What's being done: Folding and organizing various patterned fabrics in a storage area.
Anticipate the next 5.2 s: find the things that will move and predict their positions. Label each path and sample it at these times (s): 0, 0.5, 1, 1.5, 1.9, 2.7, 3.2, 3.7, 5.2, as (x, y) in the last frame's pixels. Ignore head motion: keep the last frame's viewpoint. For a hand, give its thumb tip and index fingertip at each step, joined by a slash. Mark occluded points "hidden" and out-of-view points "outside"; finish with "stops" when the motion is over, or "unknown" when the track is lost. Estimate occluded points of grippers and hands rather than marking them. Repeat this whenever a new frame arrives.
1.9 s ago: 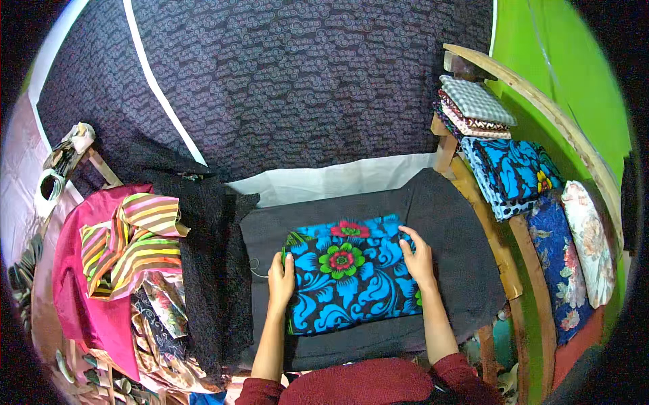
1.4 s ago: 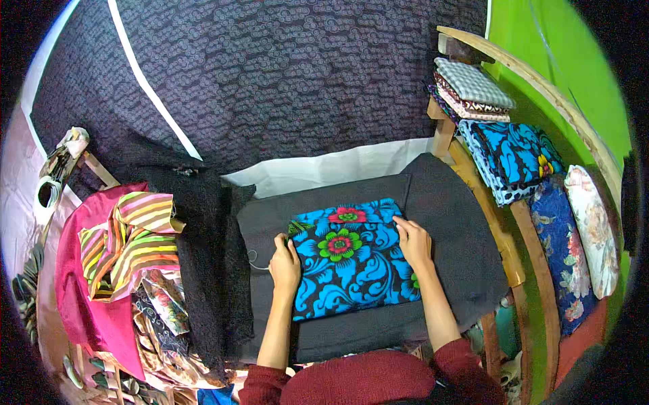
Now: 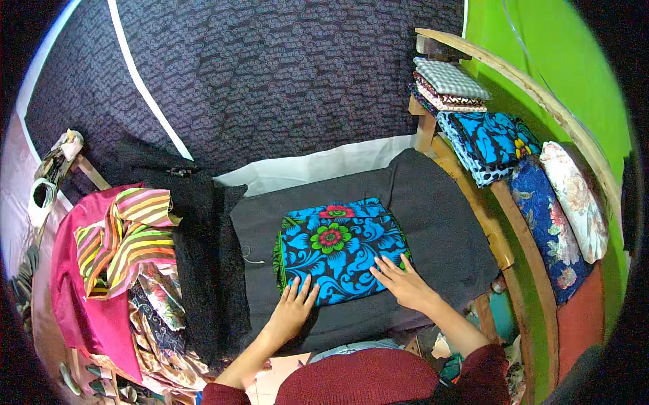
blue and black floral fabric with green trim: (342, 251) (345, 266) (345, 294) (345, 292) (346, 292) (329, 246) (333, 291) stops
left hand: (301, 309)/(317, 285) (297, 313)/(310, 294) (312, 334)/(313, 313) (323, 273)/(309, 251) (301, 296)/(273, 279) (281, 251)/(279, 229) (279, 317)/(304, 310) (282, 301)/(277, 302) (336, 307)/(326, 278)
right hand: (396, 286)/(373, 269) (400, 290)/(385, 274) (386, 328)/(378, 308) (366, 257)/(372, 235) (398, 262)/(415, 247) (386, 230)/(383, 211) (406, 292)/(375, 291) (386, 286)/(391, 286) (338, 285)/(343, 263)

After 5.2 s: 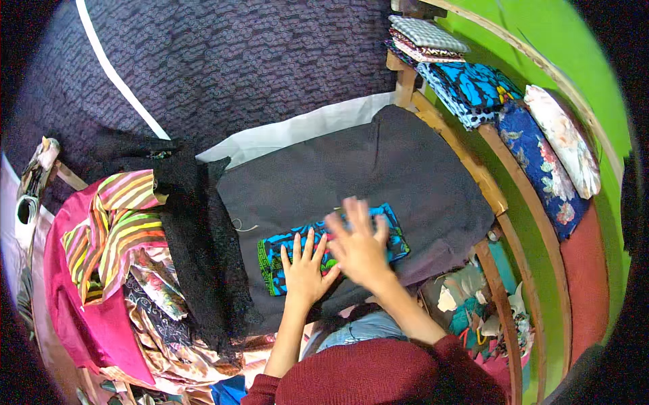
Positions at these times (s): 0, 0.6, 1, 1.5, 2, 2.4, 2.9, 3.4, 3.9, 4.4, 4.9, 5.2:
blue and black floral fabric with green trim: (331, 250) (334, 247) (336, 247) (322, 234) (312, 218) (328, 179) (343, 258) (329, 230) (330, 216) stops
left hand: (340, 266)/(325, 237) (340, 285)/(293, 240) (364, 274)/(356, 229) (320, 258)/(314, 231) (277, 194)/(295, 195) (316, 200)/(311, 169) (327, 284)/(339, 268) (312, 229)/(319, 232) (313, 209)/(297, 200) (300, 196)/(299, 205) (323, 217)/(310, 198) (335, 225)/(302, 199)
right hand: (339, 242)/(341, 218) (377, 230)/(385, 208) (379, 227)/(384, 200) (355, 230)/(353, 179) (323, 207)/(311, 205) (338, 188)/(331, 166) (366, 267)/(346, 267) (343, 227)/(356, 233) (348, 210)/(358, 222) (317, 211)/(317, 192) (327, 198)/(324, 187) (329, 195)/(326, 175)

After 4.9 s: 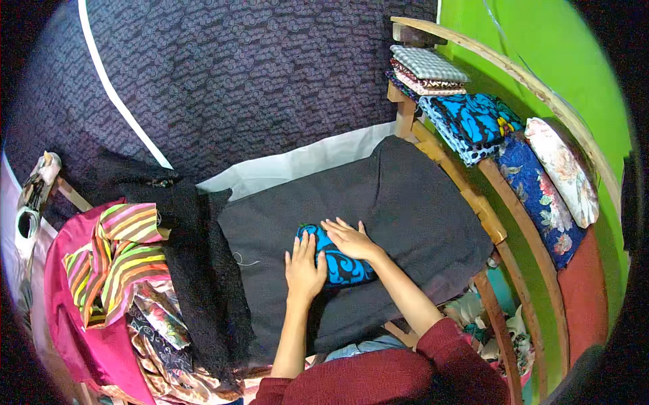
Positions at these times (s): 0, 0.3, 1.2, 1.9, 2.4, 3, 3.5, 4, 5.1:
blue and black floral fabric with green trim: (335, 257) (332, 257) (333, 253) (326, 283) (348, 276) (352, 279) (352, 284) stops
left hand: (324, 254)/(311, 235) (335, 262)/(303, 235) (331, 282)/(299, 248) (309, 272)/(307, 240) (304, 294)/(295, 275) (329, 327)/(350, 303) (356, 318)/(343, 288) (335, 316)/(316, 294) (299, 311)/(293, 308)
right hand: (328, 234)/(325, 223) (329, 233)/(327, 212) (330, 228)/(327, 215) (367, 234)/(352, 218) (391, 243)/(387, 237) (409, 251)/(416, 245) (406, 261)/(415, 244) (382, 255)/(383, 233) (399, 245)/(403, 238)

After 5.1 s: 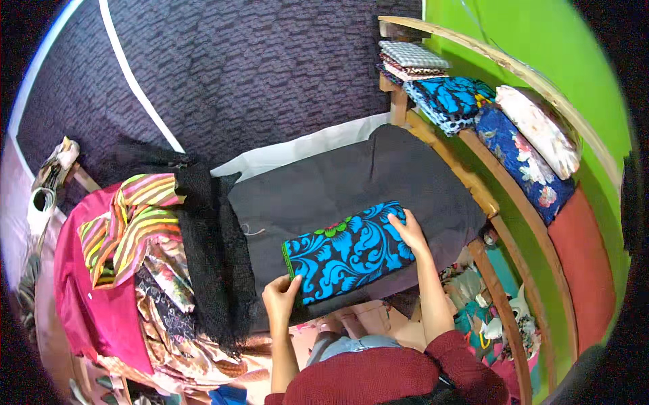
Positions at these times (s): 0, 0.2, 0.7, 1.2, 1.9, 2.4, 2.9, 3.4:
blue and black floral fabric with green trim: (349, 253) (345, 253) (345, 254) (338, 253) (515, 248) (590, 266) (587, 263) (585, 261)
left hand: (297, 278)/(292, 277) (291, 273)/(292, 279) (281, 273)/(279, 274) (289, 252)/(282, 256) (453, 181)/(447, 173) (591, 202)/(580, 179) (580, 203)/(568, 180) (588, 245)/(590, 210)
right hand: (390, 216)/(395, 211) (386, 218)/(396, 211) (386, 216)/(397, 209) (387, 219)/(387, 219) (573, 277)/(572, 267) unknown

